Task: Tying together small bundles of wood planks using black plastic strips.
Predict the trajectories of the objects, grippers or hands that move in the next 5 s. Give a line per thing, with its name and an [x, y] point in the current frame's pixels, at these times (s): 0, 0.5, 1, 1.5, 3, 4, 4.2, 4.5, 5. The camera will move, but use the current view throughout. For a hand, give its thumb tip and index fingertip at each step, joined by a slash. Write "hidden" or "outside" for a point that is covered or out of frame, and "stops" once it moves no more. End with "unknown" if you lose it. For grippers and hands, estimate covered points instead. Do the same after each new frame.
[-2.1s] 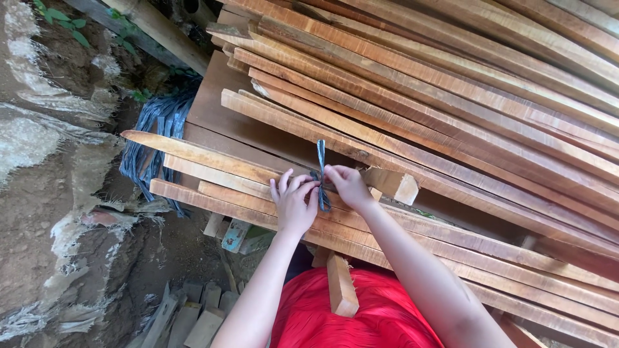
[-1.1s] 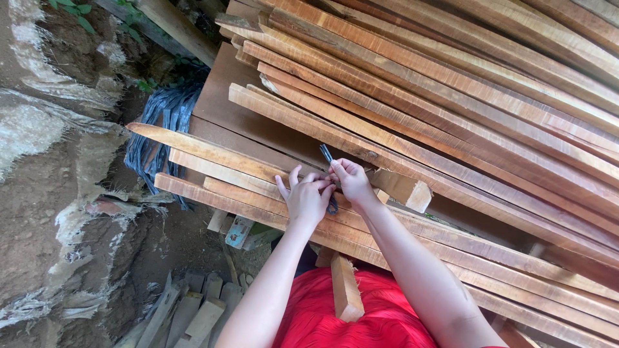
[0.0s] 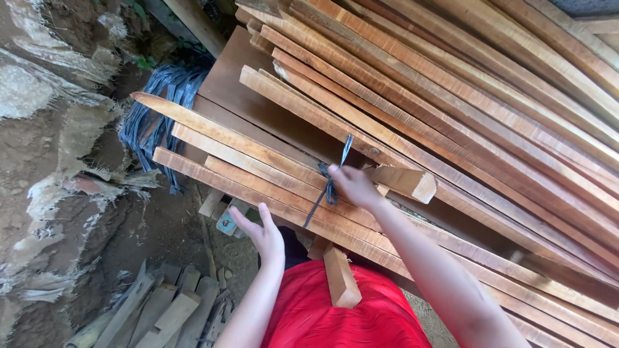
black plastic strip: hidden hidden hidden hidden [120, 163] [420, 306] [438, 301] [450, 318] [481, 326]
left hand: [265, 204]/[232, 202] [279, 209]/[293, 204] [284, 199]/[294, 196] [291, 206]/[290, 203] [110, 169]/[110, 165] [282, 250]/[283, 240] [333, 245]/[330, 212] [343, 237]/[331, 196] [411, 262]/[391, 228]
right hand: [332, 166]/[332, 171] [308, 189]/[325, 195] [309, 173]/[333, 189] [308, 172]/[328, 170] [136, 178]/[156, 171] [414, 285]/[417, 276] [437, 300]/[440, 291] [444, 319]/[459, 305] [483, 321]/[470, 313]

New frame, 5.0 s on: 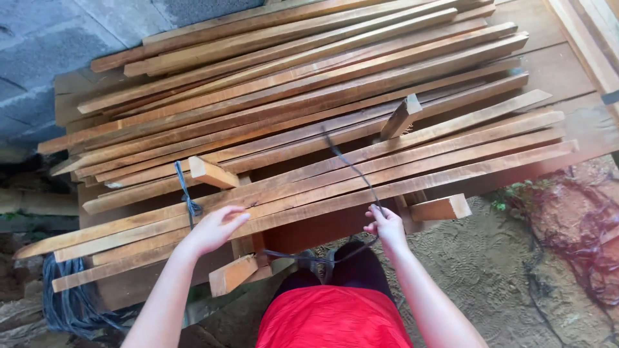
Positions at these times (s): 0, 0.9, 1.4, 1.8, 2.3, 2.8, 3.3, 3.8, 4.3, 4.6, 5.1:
bundle of wooden planks: [305, 191] [308, 197] [308, 199] [315, 191] [319, 192] [320, 192] [315, 192] [311, 194] [304, 194] [305, 194] [306, 187]
black plastic strip: [379, 210] [385, 186] [386, 183] [396, 171] [407, 172] [406, 173] [402, 170] [396, 176] [387, 167] [382, 216] [380, 230]
left hand: [246, 218]/[236, 208] [357, 183]/[333, 143] [360, 161]/[337, 155] [356, 135]/[343, 156] [362, 138]/[345, 155] [361, 145]/[345, 154] [366, 190]/[352, 138] [353, 200]/[356, 148] stops
right hand: [373, 206]/[369, 208] [374, 178]/[365, 193] [380, 170]/[369, 180] [396, 164]/[384, 173] [407, 165]/[391, 175] [406, 167]/[390, 181] [403, 164]/[388, 178] [397, 170]/[382, 180] [382, 168]/[378, 168] [388, 220]/[385, 223] [386, 238]/[382, 240]

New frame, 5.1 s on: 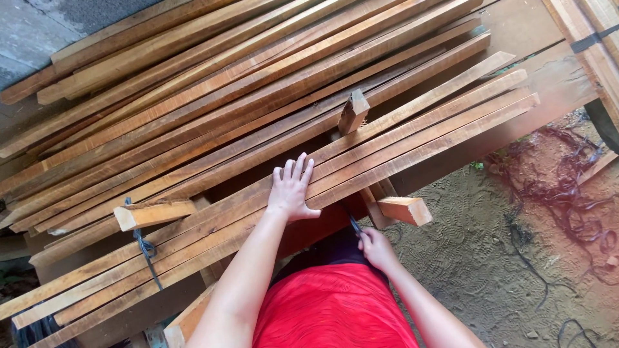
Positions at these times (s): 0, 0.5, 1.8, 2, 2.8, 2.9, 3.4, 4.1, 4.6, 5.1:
black plastic strip: [355, 226] [331, 218] [306, 131] [322, 167] [335, 142] [337, 146] [332, 145] [323, 134] [332, 141] [345, 146]
left hand: [318, 214]/[309, 158] [322, 187]/[301, 150] [303, 129]/[308, 130] [301, 138]/[306, 137] [278, 100]/[281, 104] [282, 95]/[286, 98] [307, 132]/[309, 134] [316, 143]/[317, 126] [311, 138]/[310, 133] [326, 151]/[325, 146]
right hand: [361, 234]/[358, 235] [333, 207]/[331, 199] [326, 185]/[326, 185] [324, 160]/[313, 168] [331, 153]/[328, 146] [335, 163]/[330, 163] [329, 152]/[323, 158] [322, 141]/[316, 138] [330, 145]/[322, 146] [345, 140]/[338, 146]

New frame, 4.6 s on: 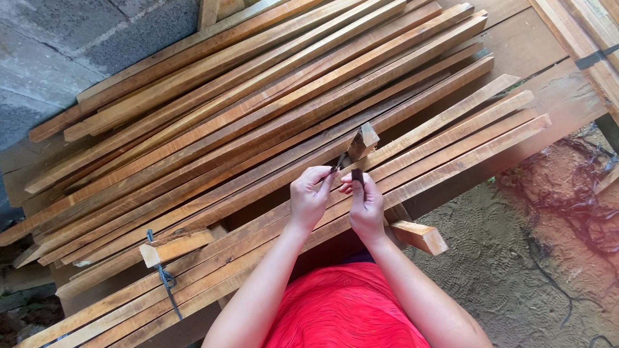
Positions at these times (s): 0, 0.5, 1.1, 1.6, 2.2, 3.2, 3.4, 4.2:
black plastic strip: [356, 177] [370, 183] [365, 179] [370, 192] [348, 175] [356, 195] [342, 190] [336, 176]
left hand: [336, 175]/[335, 170] [351, 187]/[350, 182] [362, 189]/[363, 186] [343, 180]/[339, 176] [344, 208]/[349, 206] [337, 197]/[336, 195] [339, 199]/[338, 196] [345, 218]/[309, 170]
right hand: [355, 181]/[347, 181] [370, 177]/[362, 183] [371, 195]/[365, 181] [370, 218]/[363, 217] [347, 175]/[340, 173] [355, 209]/[349, 209] [345, 198]/[341, 194] [338, 183]/[333, 183]

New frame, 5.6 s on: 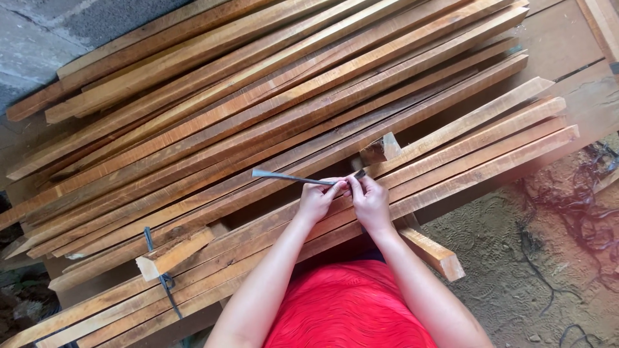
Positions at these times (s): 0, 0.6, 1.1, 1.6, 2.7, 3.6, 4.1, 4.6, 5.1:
bundle of wooden planks: [296, 232] [296, 232] [296, 232] [296, 232] [296, 232] [315, 231] [305, 230] stops
left hand: [341, 183]/[344, 178] [339, 180]/[341, 180] [336, 169]/[340, 179] [328, 158]/[333, 171] [337, 158]/[340, 172] [340, 158]/[344, 172] [339, 161]/[342, 173] [333, 165]/[336, 175] [342, 228]/[331, 190]
right hand: [350, 178]/[345, 179] [349, 192]/[347, 185] [344, 184]/[346, 174] [350, 197]/[346, 196] [352, 197]/[351, 196] [351, 194]/[350, 183] [351, 191]/[350, 181] [347, 204]/[346, 203] [346, 206]/[345, 204]

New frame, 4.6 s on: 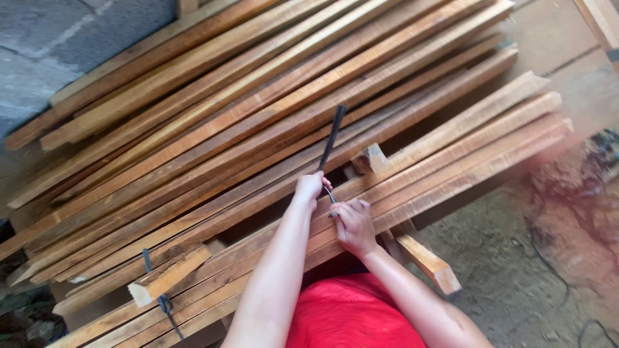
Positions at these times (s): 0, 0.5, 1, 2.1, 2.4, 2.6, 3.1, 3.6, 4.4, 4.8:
black plastic strip: [328, 192] [327, 189] [328, 190] [329, 190] [326, 187] [326, 187] [323, 189] [321, 174] [327, 182] [326, 190]
left hand: [323, 171]/[327, 181] [331, 237]/[318, 199] [338, 249]/[320, 198] [327, 172]/[332, 182] [320, 165]/[325, 176] stops
right hand: [334, 213]/[333, 212] [333, 215]/[332, 213] [335, 216]/[333, 214] [330, 207]/[331, 207] [328, 203]/[328, 205] [329, 203]/[328, 204] [330, 192]/[325, 193] [321, 161]/[320, 163] [329, 187]/[327, 186] [331, 200]/[329, 202]

